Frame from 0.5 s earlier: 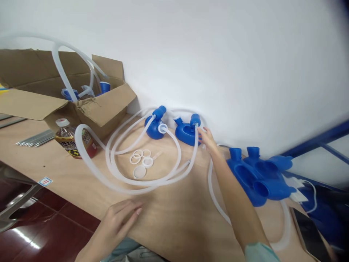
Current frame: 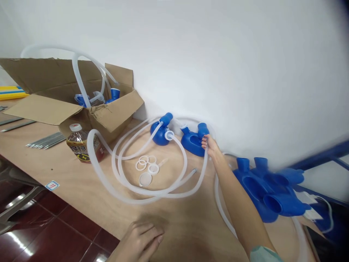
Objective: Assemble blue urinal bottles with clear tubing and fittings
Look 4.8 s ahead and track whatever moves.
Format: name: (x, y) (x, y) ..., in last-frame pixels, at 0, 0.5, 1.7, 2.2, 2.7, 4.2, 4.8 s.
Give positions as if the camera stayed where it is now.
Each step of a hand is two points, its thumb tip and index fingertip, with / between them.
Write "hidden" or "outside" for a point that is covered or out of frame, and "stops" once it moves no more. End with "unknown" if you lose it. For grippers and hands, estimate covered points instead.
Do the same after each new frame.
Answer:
blue urinal bottle: (194, 143) (197, 153) (197, 149) (198, 149) (198, 149) (206, 153) (204, 151)
blue funnel cup with handle: (203, 130) (205, 138) (207, 136) (207, 136) (207, 136) (205, 133) (243, 146)
clear corrugated tube with cap: (143, 192) (153, 197) (149, 192) (174, 187) (156, 188) (149, 182) (171, 193)
left hand: (160, 236)/(163, 238) (192, 162)/(191, 162) (186, 114)/(187, 118) (226, 124)/(214, 131) (204, 167)/(196, 166) (210, 136)/(207, 138) (245, 163)/(228, 165)
right hand: (203, 132)/(200, 135) (206, 142)/(210, 146) (212, 141)/(209, 140) unknown

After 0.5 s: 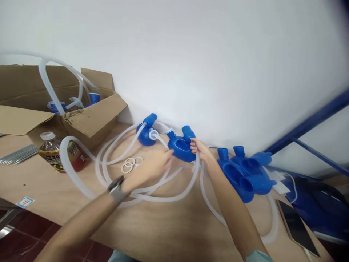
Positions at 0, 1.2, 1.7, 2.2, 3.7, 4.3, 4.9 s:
blue funnel cup with handle: (188, 133) (191, 131) (191, 131) (191, 131) (189, 129) (218, 137) (265, 155)
clear corrugated tube with cap: (136, 195) (135, 191) (152, 180) (140, 186) (136, 182) (152, 187) (155, 220)
translucent round lid: hidden hidden hidden hidden hidden (238, 129) (317, 153)
left hand: (173, 157)/(173, 157) (169, 113)/(169, 116) (188, 116)/(182, 124) (184, 160)/(179, 160) (193, 131)/(191, 134) (217, 150)/(204, 154) (241, 166)/(213, 180)

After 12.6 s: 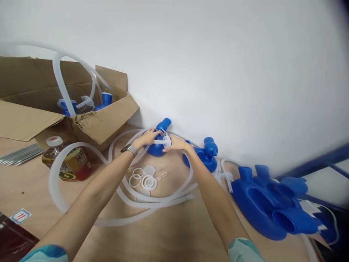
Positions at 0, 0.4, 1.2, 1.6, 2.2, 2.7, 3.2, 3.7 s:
clear corrugated tube with cap: (179, 192) (179, 190) (178, 192) (178, 191) (177, 193) (190, 211) (179, 247) (179, 247)
right hand: (163, 150)/(163, 142) (164, 135)/(169, 142) (162, 142)/(161, 138) (163, 133)/(164, 136) (179, 129)/(172, 132) (185, 149)/(180, 152) (168, 150)/(169, 145) (168, 143)/(168, 147)

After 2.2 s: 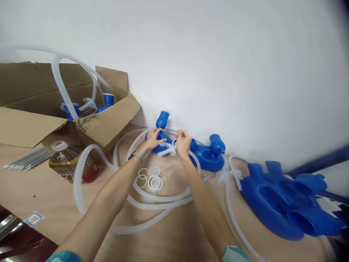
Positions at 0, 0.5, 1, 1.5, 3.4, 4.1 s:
blue urinal bottle: (161, 144) (162, 144) (163, 144) (161, 143) (169, 150) (169, 150)
blue funnel cup with handle: (162, 121) (162, 121) (162, 121) (162, 121) (182, 122) (227, 183)
clear corrugated tube with cap: (184, 194) (198, 212) (189, 248) (189, 248) (176, 257) outside
left hand: (166, 138)/(163, 131) (166, 139)/(163, 129) (166, 138)/(162, 129) (166, 138)/(162, 129) (174, 130)/(171, 121) (201, 196)/(198, 192)
right hand: (183, 128)/(177, 130) (191, 149)/(186, 151) (173, 149)/(173, 144) (173, 142)/(172, 146) unknown

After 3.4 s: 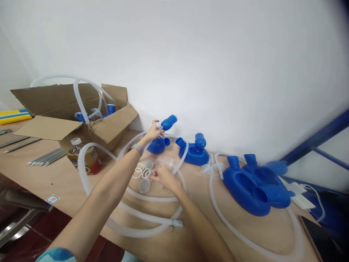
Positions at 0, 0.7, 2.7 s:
blue funnel cup with handle: (168, 123) (194, 160) (244, 196)
clear corrugated tube with cap: (164, 227) (158, 254) outside
left hand: (163, 130)/(161, 123) (178, 172)/(177, 171) (216, 170)/(211, 167)

